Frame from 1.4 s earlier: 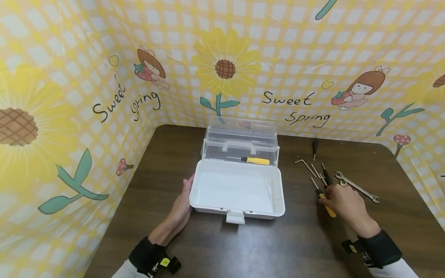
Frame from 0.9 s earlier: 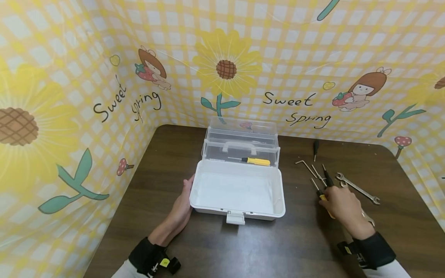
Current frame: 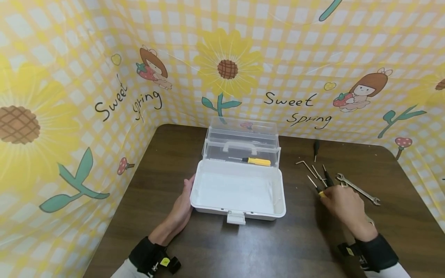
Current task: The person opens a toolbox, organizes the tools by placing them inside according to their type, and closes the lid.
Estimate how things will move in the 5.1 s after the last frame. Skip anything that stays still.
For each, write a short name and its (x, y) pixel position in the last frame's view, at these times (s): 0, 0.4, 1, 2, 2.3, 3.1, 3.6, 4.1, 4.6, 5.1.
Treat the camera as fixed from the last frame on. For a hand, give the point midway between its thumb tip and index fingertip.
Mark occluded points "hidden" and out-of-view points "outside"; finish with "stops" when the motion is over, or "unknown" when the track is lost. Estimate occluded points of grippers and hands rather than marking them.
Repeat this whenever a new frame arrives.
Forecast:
yellow-handled screwdriver: (323, 195) (323, 181) (309, 171) (271, 162) (260, 163) (254, 167) stops
right hand: (315, 198) (314, 182) (300, 173) (264, 163) (254, 165) (248, 167) (253, 165) (281, 158) (316, 166) (326, 183)

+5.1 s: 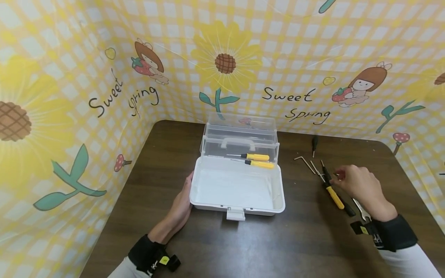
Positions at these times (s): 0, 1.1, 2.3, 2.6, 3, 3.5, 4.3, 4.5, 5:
yellow-handled screwdriver: (332, 192) (332, 193) (320, 194) (319, 195) (319, 193) (321, 184) (295, 166) (287, 165) (270, 162)
right hand: (324, 179) (321, 191) (310, 194) (309, 194) (307, 191) (309, 182) (285, 168) (276, 166) (261, 163)

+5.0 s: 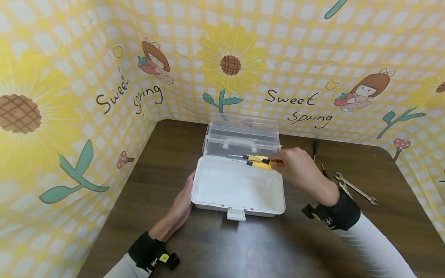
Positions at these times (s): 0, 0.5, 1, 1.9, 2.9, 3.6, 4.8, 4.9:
yellow-handled screwdriver: (255, 164) (255, 164) (255, 164) (253, 158) (256, 151) stops
yellow-handled screwdriver: (273, 163) (261, 167) (256, 166) stops
yellow-handled screwdriver: (252, 158) (252, 158) (252, 158) (253, 147) stops
right hand: (263, 164) (253, 166) (248, 167) (247, 165) (260, 160) (292, 165) (326, 198) (327, 199)

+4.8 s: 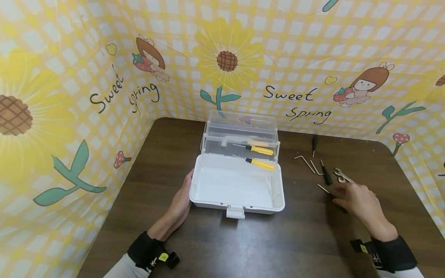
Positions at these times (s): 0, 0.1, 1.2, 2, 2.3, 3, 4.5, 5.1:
black-handled screwdriver: (332, 195) (332, 195) (332, 196) (330, 193) (327, 192) (316, 170) (254, 130) (239, 132)
right hand: (325, 194) (326, 195) (326, 199) (323, 199) (320, 194) (308, 174) (250, 133) (235, 134)

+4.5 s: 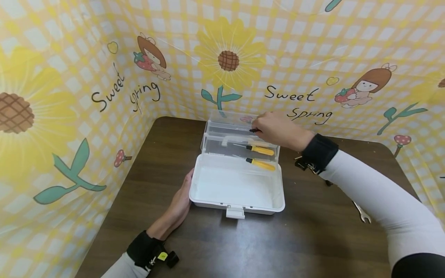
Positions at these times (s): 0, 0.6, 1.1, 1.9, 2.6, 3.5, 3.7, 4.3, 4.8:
black-handled screwdriver: (254, 130) (240, 132) (228, 132) stops
right hand: (251, 133) (236, 134) (222, 135) (223, 131) (252, 126) (312, 152) (320, 159) (323, 175) (321, 177)

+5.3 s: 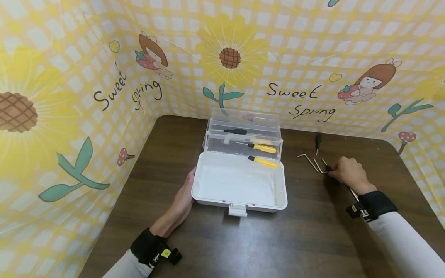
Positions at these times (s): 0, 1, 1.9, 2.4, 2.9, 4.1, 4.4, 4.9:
black-handled screwdriver: (330, 171) (329, 172) (330, 168) (323, 158) (314, 140) (268, 127) (262, 129) (259, 132)
right hand: (324, 174) (323, 175) (321, 171) (314, 161) (307, 142) (262, 130) (256, 131) (256, 134)

